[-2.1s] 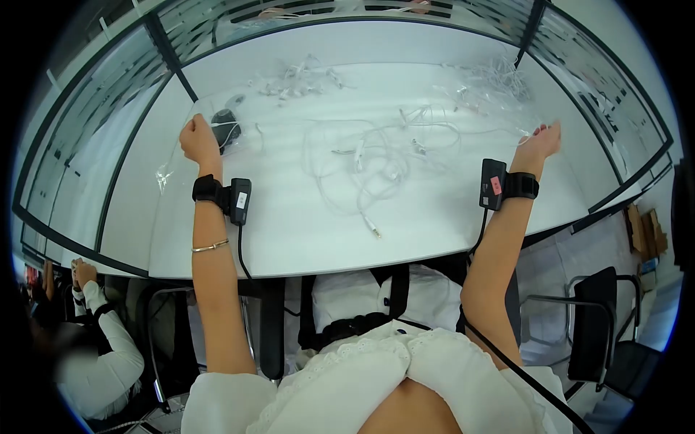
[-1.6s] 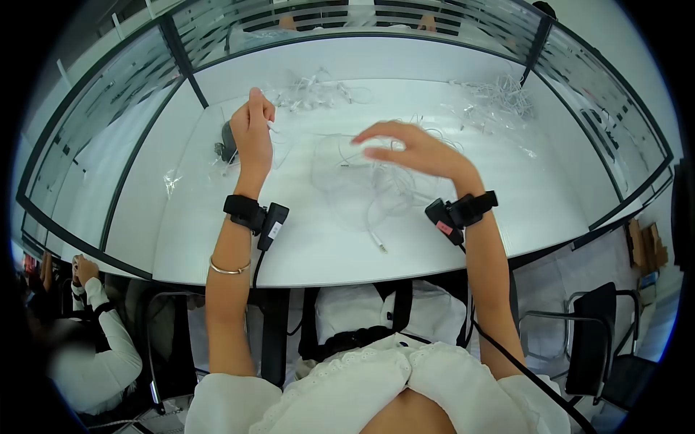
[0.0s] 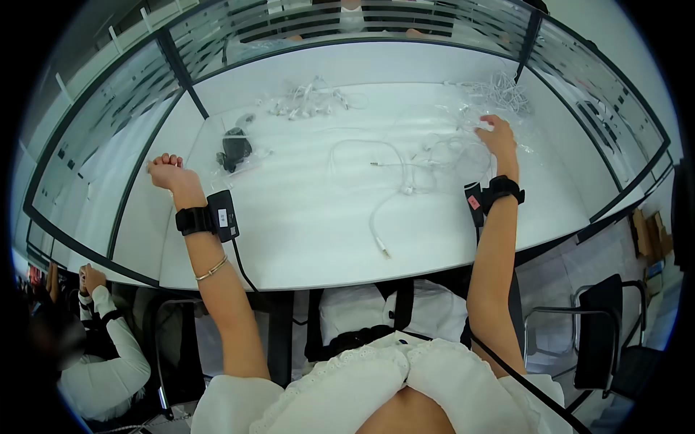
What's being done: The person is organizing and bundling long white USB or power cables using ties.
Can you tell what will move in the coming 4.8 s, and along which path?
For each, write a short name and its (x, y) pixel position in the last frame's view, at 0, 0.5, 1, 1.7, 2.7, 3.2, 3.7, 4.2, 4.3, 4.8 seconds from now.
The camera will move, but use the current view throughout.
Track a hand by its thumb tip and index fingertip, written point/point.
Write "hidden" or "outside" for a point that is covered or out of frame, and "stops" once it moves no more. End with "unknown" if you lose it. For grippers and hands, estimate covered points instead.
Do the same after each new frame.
white earphone cable: (304, 132) (290, 143) (301, 88) (281, 5) hidden hidden (342, 77) (336, 72) (338, 76) (318, 83)
left hand: (152, 160)/(161, 164) (173, 119)/(186, 110) outside/(247, 1) (177, 81)/(172, 119) unknown
right hand: (475, 131)/(482, 119) (429, 151)/(416, 125) (282, 114)/(279, 123) outside unknown

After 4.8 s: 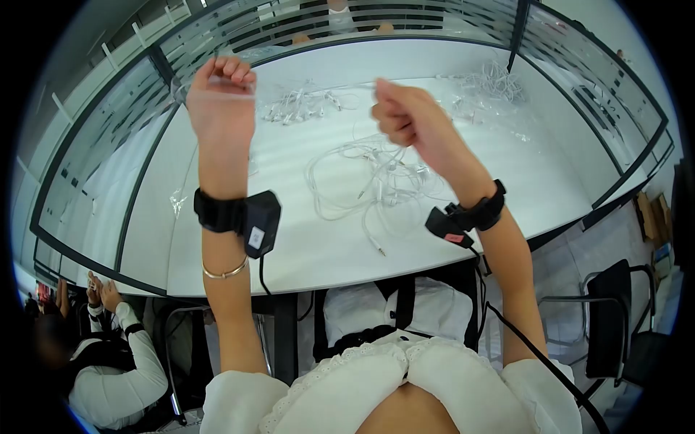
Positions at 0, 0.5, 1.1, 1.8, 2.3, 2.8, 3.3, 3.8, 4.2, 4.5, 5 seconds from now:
white earphone cable: (299, 91) (348, 111) (389, 129) (382, 110) (375, 111) (380, 137) (402, 153) (388, 196) (393, 173) (390, 169) (364, 179)
left hand: (215, 56)/(218, 65) (276, 184)/(263, 189) (260, 217)/(262, 198) (284, 197)/(275, 214) (348, 114)/(364, 148) (381, 142)/(402, 181) (370, 194)/(344, 226) (310, 229)/(284, 240) (318, 228)/(293, 237) (321, 224)/(297, 232) (323, 194)/(292, 200)
right hand: (382, 79)/(408, 111) (503, 45)/(517, 78) (525, 56)/(532, 81) (489, 62)/(493, 77) (383, 61)/(384, 77) (395, 66)/(394, 83) (448, 57)/(447, 67) (462, 149)/(472, 164) (472, 120)/(465, 141) (472, 113)/(464, 128) (453, 172)/(429, 146)

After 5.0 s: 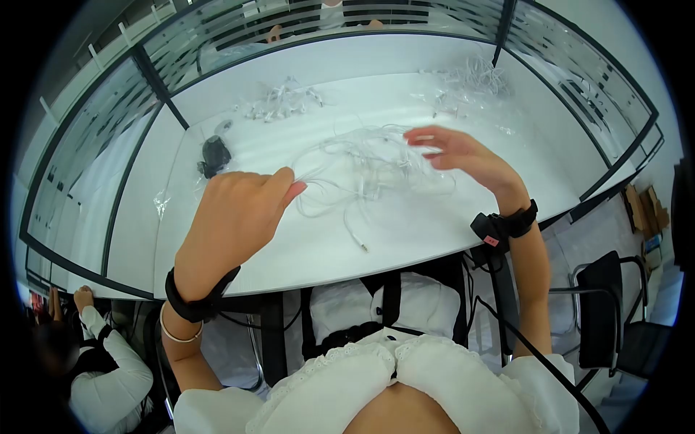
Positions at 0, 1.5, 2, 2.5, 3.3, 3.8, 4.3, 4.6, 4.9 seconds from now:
white earphone cable: (342, 174) (324, 199) (347, 166) (327, 109) (328, 136) (320, 151) (370, 190) (375, 200) (341, 181)
left hand: (301, 190)/(269, 197) (237, 204)/(212, 215) (274, 197)/(254, 222) (322, 126)/(319, 165) (328, 141)/(342, 178) (316, 143)/(316, 175) (379, 198)/(386, 239) (393, 210)/(414, 251) (331, 169)/(352, 199)
right hand: (436, 165)/(410, 139) (403, 194)/(428, 225) (435, 117)/(461, 153) (358, 118)/(366, 150) (348, 181)/(356, 174) (371, 155)/(385, 171) (362, 134)/(394, 156) (344, 148)/(373, 174) (363, 136)/(386, 163)

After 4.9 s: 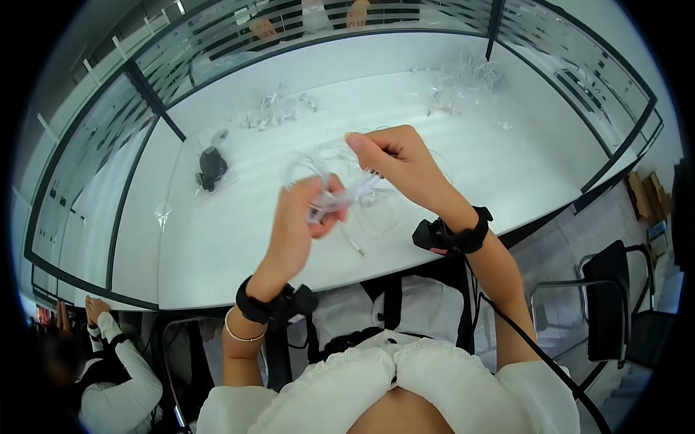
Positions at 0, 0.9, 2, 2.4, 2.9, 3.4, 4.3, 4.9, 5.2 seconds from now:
white earphone cable: (329, 190) (322, 181) (315, 152) (299, 148) (301, 151) (309, 152) (309, 156) (314, 139) (311, 142)
left hand: (318, 179)/(341, 207) (322, 182)/(345, 189) (320, 149)/(335, 161) (304, 150)/(319, 152) (313, 154)/(329, 161) (322, 161)/(334, 168) (318, 162)/(322, 179) (298, 132)/(269, 101) (307, 143)/(310, 129)
right hand: (348, 143)/(374, 168) (388, 126)/(384, 124) (352, 176)/(343, 165) (332, 196)/(314, 151) (322, 150)/(319, 142) (329, 159)/(330, 148) (326, 177)/(333, 157) (325, 151)/(332, 141) (326, 154)/(326, 144)

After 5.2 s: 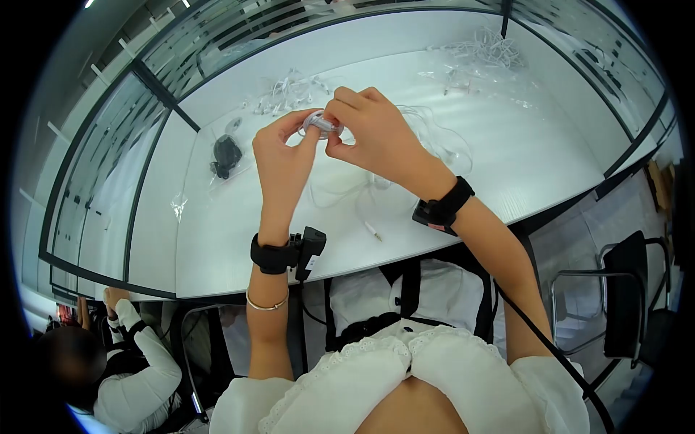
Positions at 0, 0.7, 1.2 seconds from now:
left hand: (316, 124)/(318, 110) (320, 126)/(325, 114) (300, 122)/(318, 119)

